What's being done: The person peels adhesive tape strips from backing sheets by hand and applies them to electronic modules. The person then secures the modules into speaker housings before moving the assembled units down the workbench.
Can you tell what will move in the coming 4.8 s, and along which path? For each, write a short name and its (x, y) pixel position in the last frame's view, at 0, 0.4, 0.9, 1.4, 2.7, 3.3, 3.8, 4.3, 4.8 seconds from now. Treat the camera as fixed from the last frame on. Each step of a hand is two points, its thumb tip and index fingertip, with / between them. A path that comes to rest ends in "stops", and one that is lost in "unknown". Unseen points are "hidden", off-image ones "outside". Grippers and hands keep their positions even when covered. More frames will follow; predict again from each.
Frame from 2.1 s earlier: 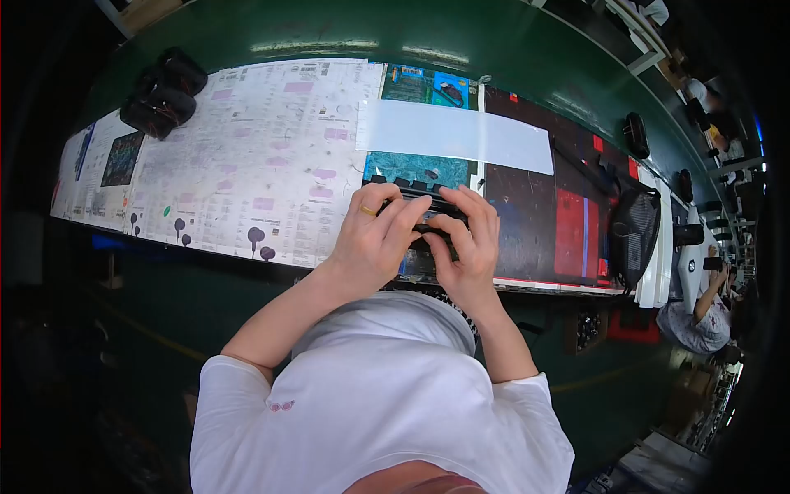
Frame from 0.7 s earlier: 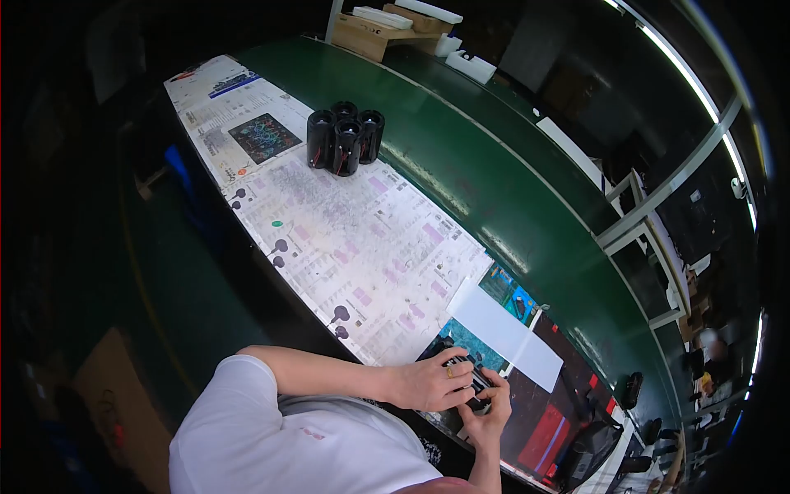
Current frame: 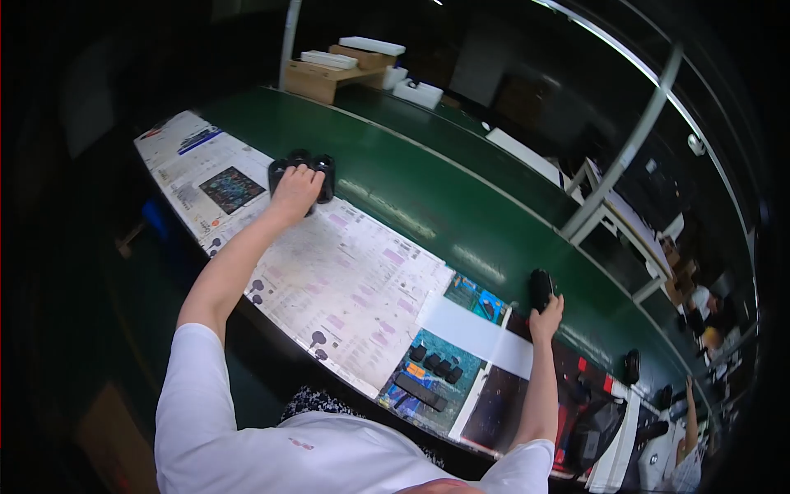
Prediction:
black cylindrical speaker housing: (541, 290) (549, 326) stops
black cylindrical speaker housing: (301, 193) (415, 311) (432, 378) (427, 373) stops
nearly empty glossy backing sheet: (479, 336) (479, 336) (479, 336) (479, 336) (487, 342) (484, 343) (447, 327) (376, 319) (403, 315)
left hand: (308, 191)/(315, 178) (396, 295)/(394, 269) (418, 364)/(415, 346) (407, 322)/(408, 308) (429, 315)/(425, 311) (422, 309)/(423, 312) (392, 281)/(393, 289) (320, 310)/(323, 314) (342, 331)/(343, 330)
right hand: (535, 311)/(551, 294) (458, 371)/(485, 335) (439, 399)/(457, 368) (459, 341)/(464, 326) (437, 312)/(441, 308) (434, 316)/(437, 313) (414, 361)/(419, 357) (375, 347)/(379, 344) (362, 337)/(363, 335)

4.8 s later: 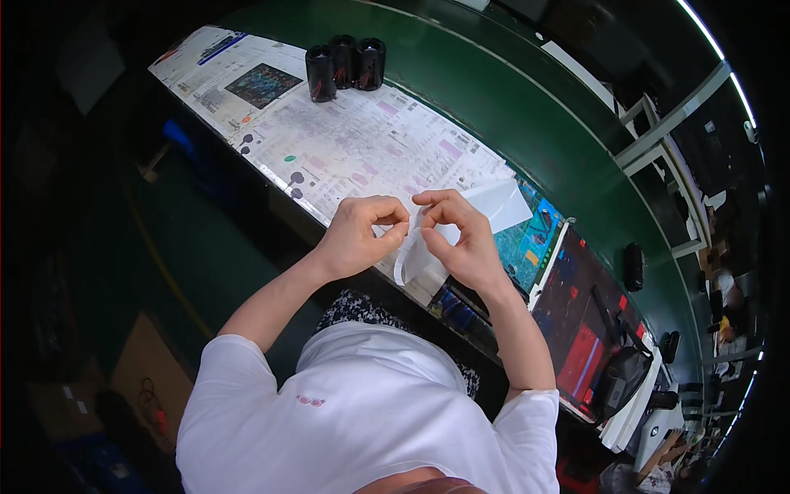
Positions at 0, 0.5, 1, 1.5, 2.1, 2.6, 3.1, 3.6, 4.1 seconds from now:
nearly empty glossy backing sheet: (469, 212) (478, 217) (476, 216) (470, 220) (379, 250) (257, 304) (241, 203) hidden hidden
thin adhesive tape strip: (402, 253) (406, 259) (410, 261) (388, 257) (355, 294) (328, 325) (356, 303) (392, 287) (395, 291)
left hand: (402, 226)/(403, 225) (399, 228)/(402, 227) (400, 232)/(399, 231) (390, 229)/(390, 233) (285, 256)/(286, 263) (194, 324)/(194, 324) (264, 184)/(262, 184) (312, 220)/(311, 223) (248, 205)/(255, 206)
right hand: (426, 234)/(427, 231) (419, 235)/(422, 229) (415, 234)/(417, 230) (411, 238)/(412, 236) (384, 324)/(385, 320) (351, 315)/(347, 311) (379, 296)/(379, 293) (418, 286)/(420, 280) (427, 287)/(431, 283)

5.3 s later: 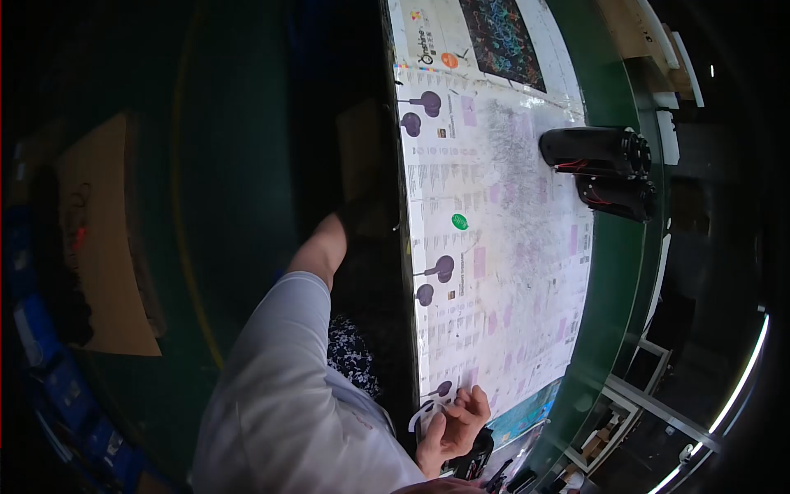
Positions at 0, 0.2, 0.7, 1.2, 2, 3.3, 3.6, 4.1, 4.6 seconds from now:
thin adhesive tape strip: (420, 414) (419, 412) (418, 416) (491, 467) (505, 458) (484, 467) stops
left hand: (368, 198)/(362, 201) (364, 202)/(360, 202) (317, 223)/(314, 224) (424, 404)/(400, 402) (507, 449)/(504, 443) (484, 455)/(490, 460) (486, 456)/(491, 459) (488, 456)/(494, 456) (470, 460)/(495, 451)
right hand: (438, 413)/(447, 409) (437, 415)/(446, 410) (445, 419)/(448, 419) (491, 472)/(490, 473) (501, 468)/(502, 466) (477, 473)/(480, 479) (479, 474)/(483, 478) (479, 475)/(480, 480) (483, 476)/(488, 479)

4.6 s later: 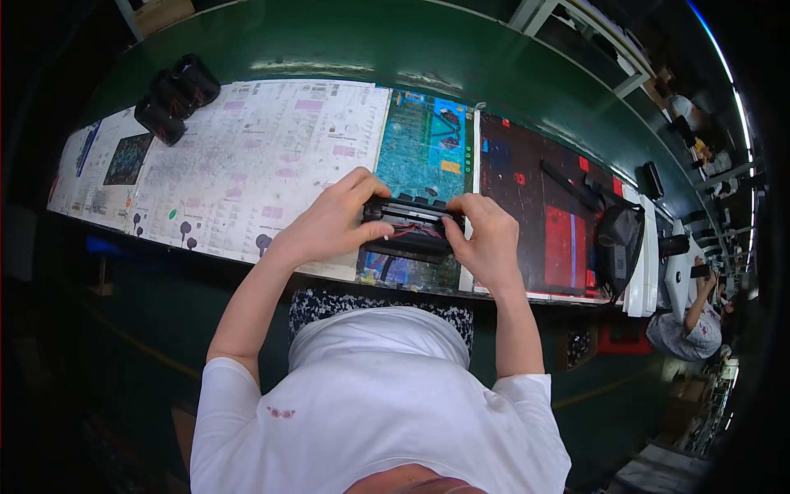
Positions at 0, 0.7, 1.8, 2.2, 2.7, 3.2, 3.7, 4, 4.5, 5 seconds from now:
black cylindrical speaker housing: (412, 226) (399, 226) (413, 228) (413, 228) (413, 228) (413, 228) (419, 224) (444, 210) (507, 68) (564, 80)
thin adhesive tape strip: (412, 212) hidden (414, 204) (416, 230) (414, 226) (416, 231) (416, 231) hidden hidden hidden
left hand: (382, 233)/(383, 195) (387, 244)/(393, 195) (373, 199)/(365, 199) (385, 228)/(376, 225) (383, 224)/(372, 222) (383, 242)/(384, 234) (399, 245)/(390, 226) (369, 218)/(357, 193) (359, 199)/(355, 200) (366, 210)/(361, 208)
right hand: (448, 216)/(455, 209) (396, 205)/(394, 186) (450, 195)/(456, 191) (450, 240)/(451, 238) (447, 235)/(448, 234) (442, 256)/(442, 239) (432, 249)/(444, 237) (455, 241)/(466, 218) (500, 91)/(511, 79) (625, 289)/(632, 296)

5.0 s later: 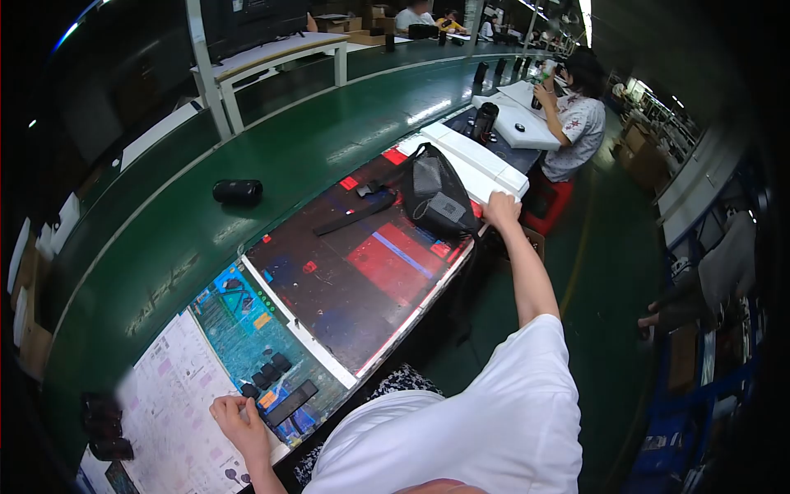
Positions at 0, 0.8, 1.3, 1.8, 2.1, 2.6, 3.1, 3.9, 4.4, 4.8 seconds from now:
white sheet full of tape strips: (475, 167) (491, 164) (214, 210) (233, 336) (245, 326) (237, 328) (233, 333) (234, 346) (234, 344) (226, 351)
left hand: (250, 404)/(245, 407) (254, 408)/(249, 413) (229, 417)/(226, 426) (199, 362)/(190, 358) (231, 315)/(225, 306) (231, 311)/(226, 309) (238, 320)/(235, 313) (239, 334)/(236, 315) (218, 357)/(216, 341) (213, 373)/(205, 354)
right hand: (482, 206)/(494, 200) (523, 148)/(524, 151) (269, 172)/(271, 167) (272, 285)/(268, 282) (271, 278)/(268, 277) (269, 281)/(267, 277) (285, 293)/(277, 288) (275, 333)/(248, 308) (273, 329)/(249, 306) unknown

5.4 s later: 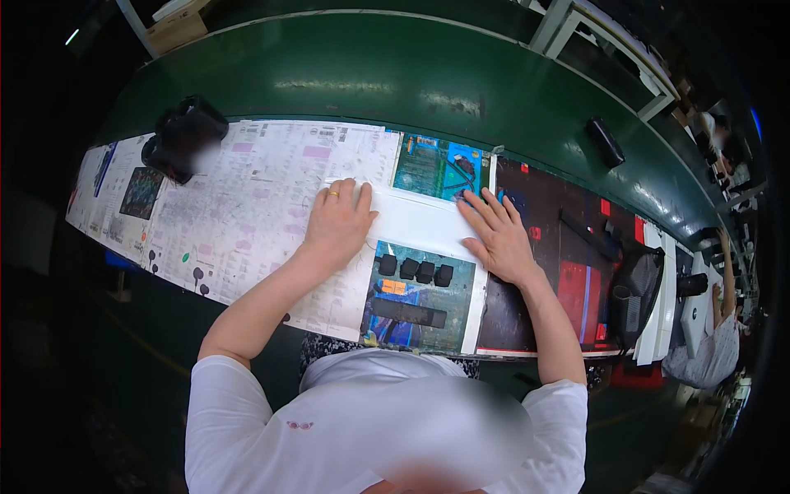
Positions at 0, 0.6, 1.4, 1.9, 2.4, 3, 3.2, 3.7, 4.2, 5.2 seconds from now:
white sheet full of tape strips: (410, 220) (418, 222) (455, 223) (470, 243) (505, 206) (498, 226) (467, 255) (435, 215) stops
left hand: (370, 216)/(366, 185) (384, 191)/(373, 170) (480, 208)/(457, 193) (460, 231)/(427, 200) (524, 203)/(537, 185) (541, 284)/(521, 253) (478, 263)/(526, 267) (359, 109)/(355, 125) (493, 222)/(491, 211) (510, 216)/(502, 214)
right hand: (463, 241)/(462, 203) (460, 248)/(463, 203) (510, 224)/(507, 218) (518, 228)/(523, 240) (536, 216)/(539, 219) (561, 215)/(598, 183) (548, 229)/(565, 194) (518, 226)/(516, 211) (524, 218)/(529, 197) (521, 221)/(523, 219)

